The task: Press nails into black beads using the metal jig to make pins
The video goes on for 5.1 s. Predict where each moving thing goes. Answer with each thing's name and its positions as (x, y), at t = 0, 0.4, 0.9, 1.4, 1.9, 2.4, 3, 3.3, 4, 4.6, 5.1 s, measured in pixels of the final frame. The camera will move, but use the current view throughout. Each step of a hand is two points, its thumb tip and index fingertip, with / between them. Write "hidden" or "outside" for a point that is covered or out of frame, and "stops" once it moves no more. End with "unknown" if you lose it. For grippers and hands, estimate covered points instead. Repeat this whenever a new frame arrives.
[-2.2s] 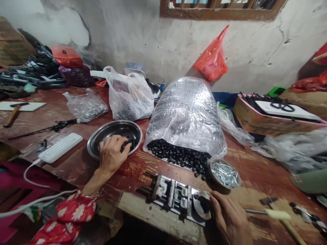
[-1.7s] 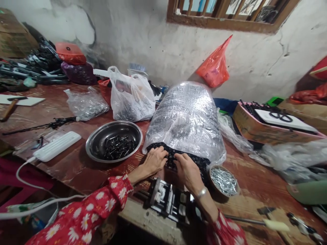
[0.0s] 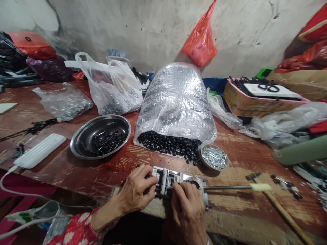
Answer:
silver nail: hidden hidden hidden hidden hidden hidden hidden hidden hidden (205, 166) (188, 177)
left hand: (152, 184)/(158, 184) (151, 183)/(157, 182) (160, 152)/(163, 150) (156, 156)/(159, 154) (155, 174)/(161, 174) (155, 174)/(161, 173) (155, 177)/(160, 171) (155, 180)/(160, 171) (154, 179)/(160, 172) (164, 177)/(167, 166) (182, 177)/(185, 181)
right hand: (178, 193)/(172, 185) (179, 190)/(175, 192) (179, 155)/(175, 156) (184, 162)/(183, 163) (178, 178)/(174, 180) (175, 177)/(173, 179) (183, 176)/(178, 174) (221, 163)/(216, 160) (224, 158)/(220, 160) (214, 164)/(210, 168) (201, 168)/(198, 171)

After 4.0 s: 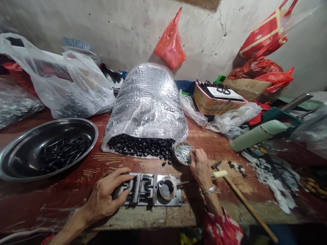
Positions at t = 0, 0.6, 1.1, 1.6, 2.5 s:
silver nail: hidden (176, 165) (159, 178) hidden hidden
left hand: (126, 187)/(132, 178) (134, 184)/(137, 171) (153, 180)/(157, 183) (136, 183)/(141, 183) (135, 190)/(141, 187)
right hand: (193, 153)/(190, 156) (183, 161)/(181, 165) (171, 168)/(169, 170) (187, 158)/(186, 159) (185, 162)/(184, 162)

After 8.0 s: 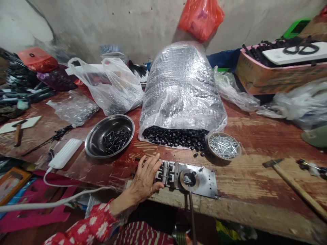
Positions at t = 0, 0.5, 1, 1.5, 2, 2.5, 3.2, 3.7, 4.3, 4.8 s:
bunch of black-headed pins: (162, 173) (162, 173) (161, 176) (122, 147) hidden hidden hidden hidden hidden hidden
left hand: (164, 187)/(163, 161) (157, 177)/(164, 168) (162, 178)/(165, 177) (130, 145)/(129, 144) (152, 143)/(154, 141) (160, 145)/(161, 144) (158, 174)/(164, 173) (159, 176)/(163, 175) (158, 148)/(161, 145) (162, 143)/(165, 143)

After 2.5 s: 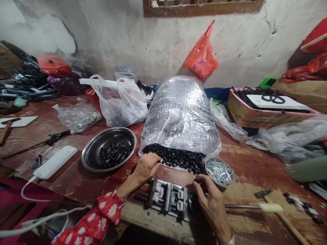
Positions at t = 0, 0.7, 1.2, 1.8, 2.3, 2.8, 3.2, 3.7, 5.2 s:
left hand: (160, 163)/(160, 163) (156, 196)/(163, 195) (157, 199)/(161, 198) (158, 167)/(161, 164) (162, 162)/(164, 162) (158, 188)/(163, 187) stops
right hand: (196, 183)/(196, 180) (182, 208)/(179, 203) (180, 208)/(176, 205) (178, 178)/(174, 177) (176, 166)/(173, 167) (182, 194)/(180, 194) (181, 193)/(179, 195) (181, 193)/(179, 195) (216, 171)/(211, 172)

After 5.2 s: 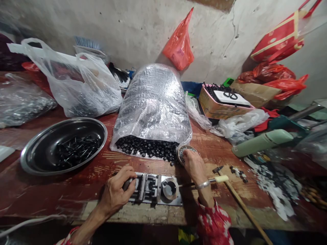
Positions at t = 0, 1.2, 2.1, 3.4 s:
silver nail: hidden hidden (188, 158) (141, 184)
left hand: (132, 180)/(135, 179) (132, 180)/(135, 178) (134, 180)/(137, 177) (135, 194)/(143, 193)
right hand: (186, 157)/(183, 158) (184, 153)/(181, 155) (189, 155)/(187, 158) (150, 181)/(143, 181)

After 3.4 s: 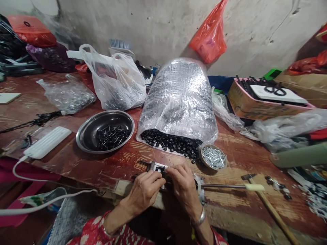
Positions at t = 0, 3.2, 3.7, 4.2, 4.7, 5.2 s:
metal jig lever with cream handle: (233, 186) hidden hidden (232, 220) (244, 206) (235, 188)
bunch of black-headed pins: hidden (158, 176) (158, 176) (157, 178) (122, 143) hidden
left hand: (159, 182)/(166, 182) (160, 187)/(159, 164) (154, 179)/(161, 171) (158, 180)/(161, 180) (129, 140)/(129, 140) (150, 145)/(149, 145)

